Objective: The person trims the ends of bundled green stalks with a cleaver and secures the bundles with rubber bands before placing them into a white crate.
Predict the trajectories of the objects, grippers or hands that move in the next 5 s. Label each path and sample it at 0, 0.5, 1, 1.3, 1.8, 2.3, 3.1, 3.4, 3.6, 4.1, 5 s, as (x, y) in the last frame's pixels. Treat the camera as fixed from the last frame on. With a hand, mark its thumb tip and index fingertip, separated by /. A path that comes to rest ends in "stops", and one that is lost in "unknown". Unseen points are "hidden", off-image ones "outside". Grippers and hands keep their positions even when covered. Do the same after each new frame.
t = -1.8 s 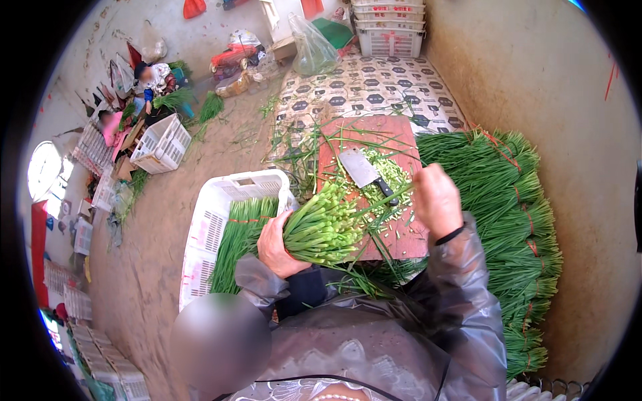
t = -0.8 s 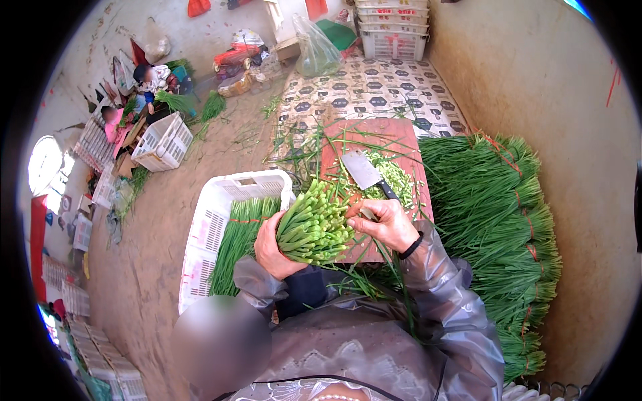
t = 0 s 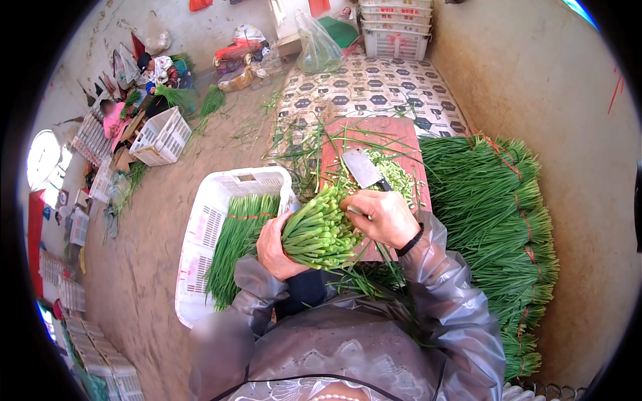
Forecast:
bundle of green chives with red band: (316, 232) (317, 237) (313, 238) (312, 240) (304, 246) (294, 247) (288, 251) (288, 251) (288, 253) (321, 186) (336, 220)
loose chive leaves: (393, 266) (410, 243) (379, 256) (377, 256) (383, 262) (378, 197) (397, 61) (334, 67) hidden hidden hidden
left hand: (319, 253)/(289, 212) (319, 254)/(291, 216) (316, 253)/(287, 215) (317, 253)/(291, 216) (325, 255)/(306, 221) (323, 256)/(305, 221) (321, 264)/(318, 236) (320, 264)/(322, 235) (319, 264)/(324, 239) (340, 246)/(363, 233) (330, 231)/(338, 219)
right hand: (353, 216)/(347, 207) (383, 175)/(383, 169) (353, 218)/(348, 212) (354, 218)/(355, 214) (367, 226)/(372, 223) (403, 177)/(400, 176) (419, 2)/(421, 9) (366, 44)/(363, 34) (336, 167)/(336, 161) (352, 186)/(335, 195) (365, 208)/(370, 180)

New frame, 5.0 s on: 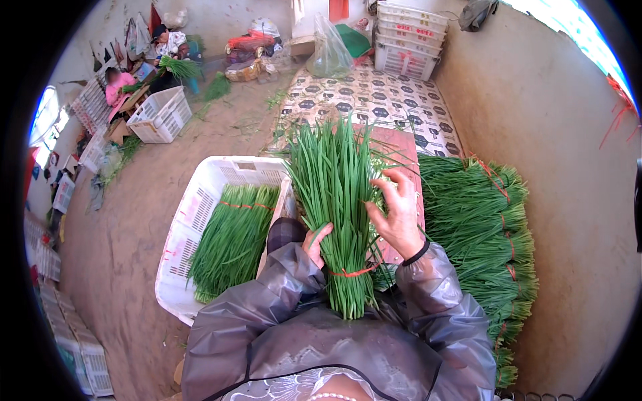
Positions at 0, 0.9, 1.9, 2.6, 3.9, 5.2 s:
bundle of green chives with red band: (338, 216) (351, 221) (347, 223) (348, 222) (348, 220) (344, 225)
left hand: (331, 226)/(339, 216) (351, 242)/(347, 218) (338, 223)/(341, 210) (332, 226)/(345, 221) (340, 228)/(348, 215) (334, 223)/(341, 216)
right hand: (373, 205)/(382, 179) (354, 219)/(385, 189) (356, 209)/(393, 177) (435, 151)/(453, 134) (357, 180)/(355, 172) (348, 216)/(349, 215)

